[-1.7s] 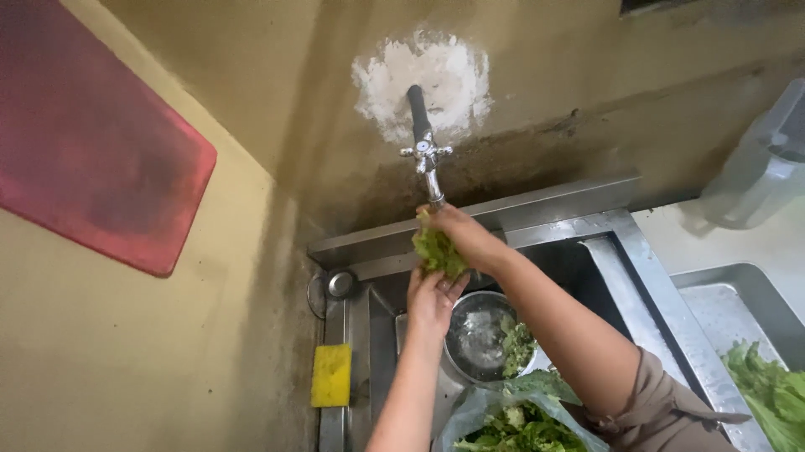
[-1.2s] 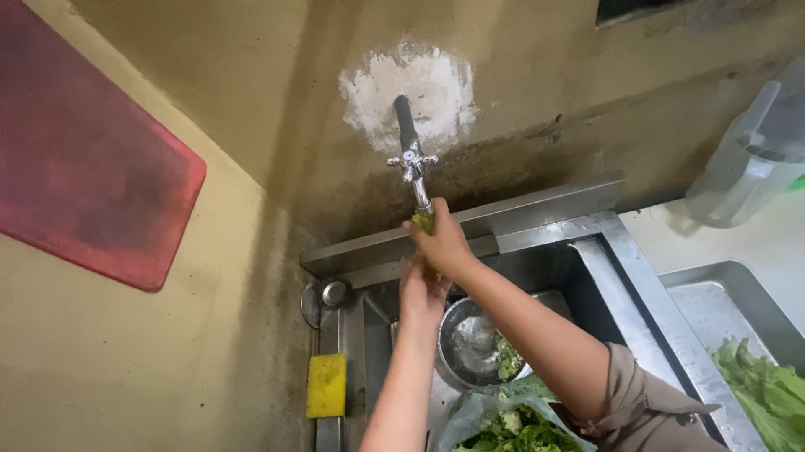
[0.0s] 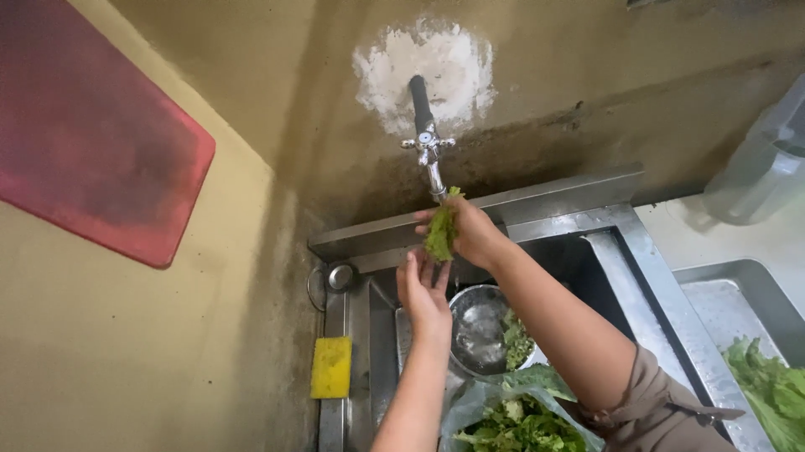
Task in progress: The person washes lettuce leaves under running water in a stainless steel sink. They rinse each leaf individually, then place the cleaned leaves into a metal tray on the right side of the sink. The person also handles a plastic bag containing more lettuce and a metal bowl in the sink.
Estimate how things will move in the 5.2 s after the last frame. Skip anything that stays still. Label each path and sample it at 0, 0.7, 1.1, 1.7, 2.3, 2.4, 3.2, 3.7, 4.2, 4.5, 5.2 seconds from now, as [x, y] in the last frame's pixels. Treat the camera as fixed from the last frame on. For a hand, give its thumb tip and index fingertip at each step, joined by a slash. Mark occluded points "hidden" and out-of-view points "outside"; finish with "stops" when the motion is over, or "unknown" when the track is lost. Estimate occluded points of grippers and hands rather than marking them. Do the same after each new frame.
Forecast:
green lettuce leaf: [440, 232] [443, 232] [441, 233] [426, 248] [426, 256] [429, 261] [488, 403] [513, 448] outside outside outside
left hand: [412, 256]/[413, 250] [432, 250]/[435, 253] [447, 256]/[439, 251] [413, 253]/[413, 252] [417, 254]/[411, 247] [416, 254]/[413, 251] [463, 390]/[456, 379] [483, 430]/[479, 424] outside/[489, 441] outside/[477, 445] outside
right hand: [443, 207]/[428, 210] [429, 218]/[439, 213] [435, 234]/[433, 206] [430, 226]/[432, 218] [429, 241]/[433, 238] [437, 237]/[437, 239] [494, 371]/[515, 381] [532, 427]/[509, 415] [527, 439]/outside outside/[514, 444] [558, 451]/[546, 443]

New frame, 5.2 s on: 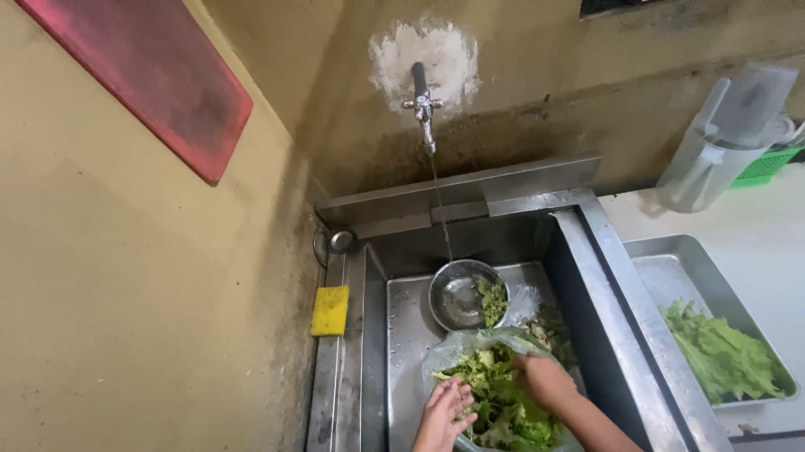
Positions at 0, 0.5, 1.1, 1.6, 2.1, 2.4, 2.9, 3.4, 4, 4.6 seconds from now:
green lettuce leaf: [506, 387] [480, 389] [489, 361] [492, 365] [492, 372] [504, 380] [507, 386] [504, 385] [502, 377] [513, 373]
left hand: [450, 380]/[460, 379] [462, 378]/[463, 371] [434, 375]/[448, 369] [446, 379]/[454, 380] [457, 383]/[462, 383] [458, 382]/[466, 382] [461, 384]/[471, 394] [475, 399]/[469, 387] [467, 388]/[469, 390] [466, 390]/[471, 393]
right hand: [519, 375]/[510, 371] [498, 401]/[466, 367] [497, 352]/[495, 347] [497, 345]/[507, 356] [500, 362]/[490, 336] [516, 375]/[514, 369] [518, 389]/[515, 378] [521, 387]/[519, 382] [511, 375]/[500, 366] [514, 345]/[519, 370]

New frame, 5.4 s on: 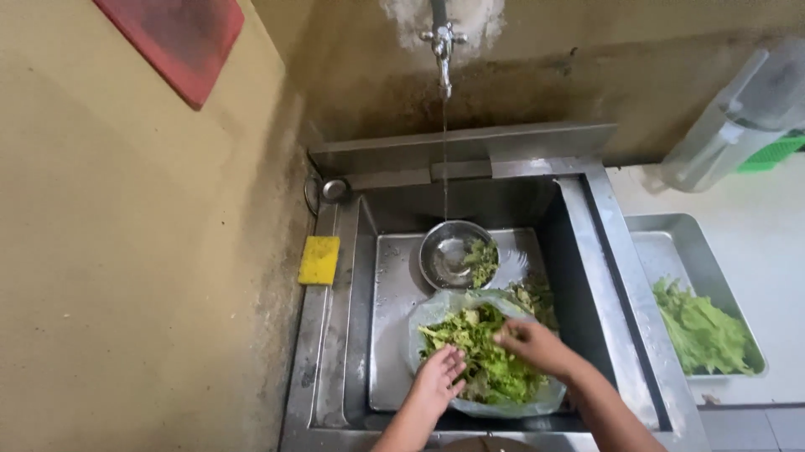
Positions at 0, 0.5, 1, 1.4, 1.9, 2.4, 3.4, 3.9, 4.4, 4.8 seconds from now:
green lettuce leaf: [493, 345] [484, 341] [495, 352] [493, 358] [505, 341] [488, 349] [495, 339] [489, 355] [477, 348] [477, 350]
left hand: [448, 347]/[453, 350] [448, 352]/[455, 351] [450, 350]/[457, 351] [449, 351]/[456, 352] [452, 352]/[456, 351] [452, 357]/[455, 355] [444, 337]/[471, 337] [470, 354]/[460, 332] [480, 362]/[468, 327] [467, 345]/[464, 341]
right hand: [491, 338]/[501, 348] [493, 338]/[488, 336] [492, 346]/[488, 346] [489, 352]/[498, 359] [506, 325]/[509, 327] [487, 340]/[488, 341] [515, 307]/[492, 320] [513, 322]/[486, 329] [483, 343]/[482, 356] [481, 349]/[477, 330]

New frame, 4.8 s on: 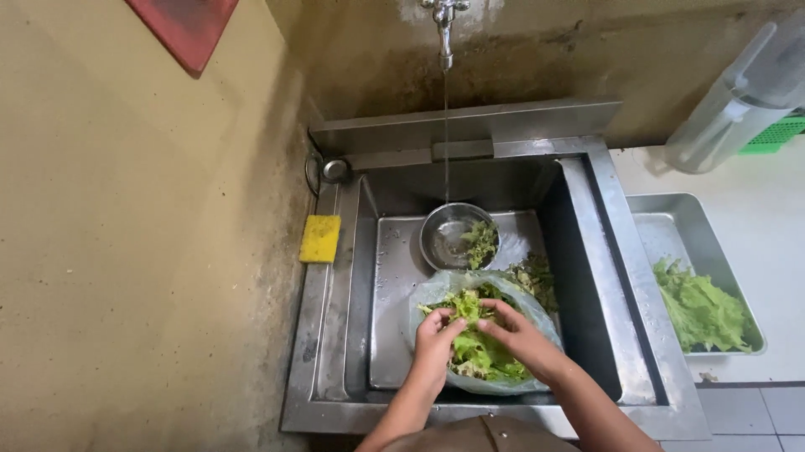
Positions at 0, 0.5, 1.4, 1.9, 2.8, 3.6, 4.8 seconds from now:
green lettuce leaf: [473, 324] [473, 330] [498, 328] [498, 348] [599, 319] [704, 304] [707, 302]
left hand: [464, 320]/[461, 316] [474, 328]/[472, 320] [455, 313]/[466, 315] [460, 327]/[469, 325] [487, 318]/[497, 321] [471, 305]/[474, 313] [474, 309]/[479, 313]
right hand: [476, 322]/[474, 305] [473, 320]/[474, 328] [495, 310]/[499, 315] [500, 351]/[506, 353] [626, 302]/[624, 309] [673, 308]/[691, 295] [709, 318]/[717, 300]

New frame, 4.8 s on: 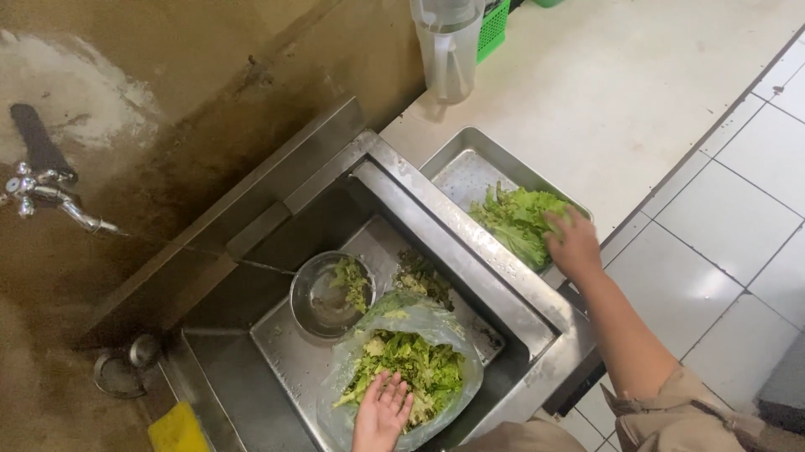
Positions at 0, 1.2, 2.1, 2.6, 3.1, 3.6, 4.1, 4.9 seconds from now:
long green leafy stem: hidden hidden hidden hidden [428, 364] [377, 379] [361, 396] [419, 251]
left hand: [379, 376]/[387, 373] [385, 382]/[388, 380] [360, 412]/[380, 405] [424, 437]/[430, 424] [419, 431]/[422, 425] [362, 420]/[339, 393] [328, 413]/[312, 401] [372, 410]/[371, 395]
right hand: [546, 232]/[542, 212] [567, 246]/[565, 233] [439, 376]/[442, 378] [452, 386]/[458, 385] [420, 371]/[423, 368] [376, 384]/[379, 402] [407, 411]/[406, 409] [433, 276]/[433, 272]

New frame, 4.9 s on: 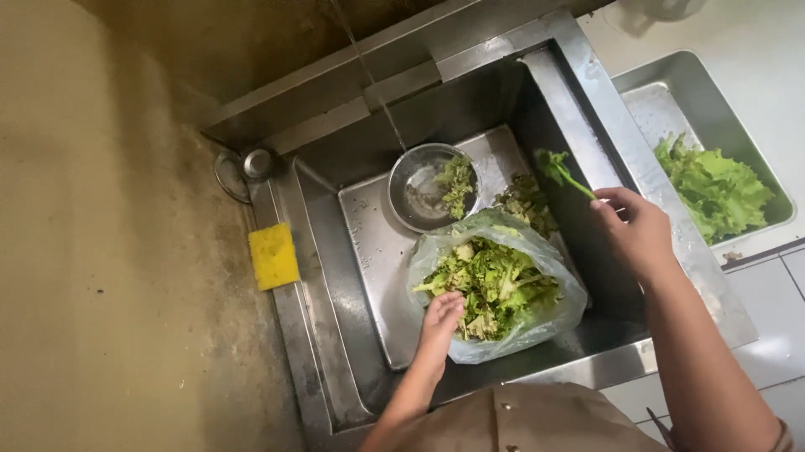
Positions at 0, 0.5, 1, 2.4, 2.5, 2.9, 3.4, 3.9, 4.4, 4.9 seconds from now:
long green leafy stem: [566, 176] [542, 179] [522, 182] hidden hidden hidden hidden hidden hidden hidden
clump of lettuce scraps: [455, 183] [455, 183] [458, 176] [512, 190] stops
left hand: [461, 308]/[461, 295] [462, 322]/[461, 313] [434, 317]/[451, 309] [375, 308]/[372, 300] [376, 295]/[369, 299] [387, 300]/[367, 298] [379, 233]/[376, 225] [381, 213]/[371, 195] [401, 208]/[403, 199] [485, 228]/[490, 194]
right hand: [597, 203]/[594, 200] [488, 205]/[483, 172] [444, 206]/[448, 179] [477, 197]/[469, 183] [460, 199]/[431, 181] [433, 224]/[428, 227] [500, 188]/[501, 180] [529, 212]/[527, 204] [491, 173]/[484, 176] [489, 198]/[485, 196]

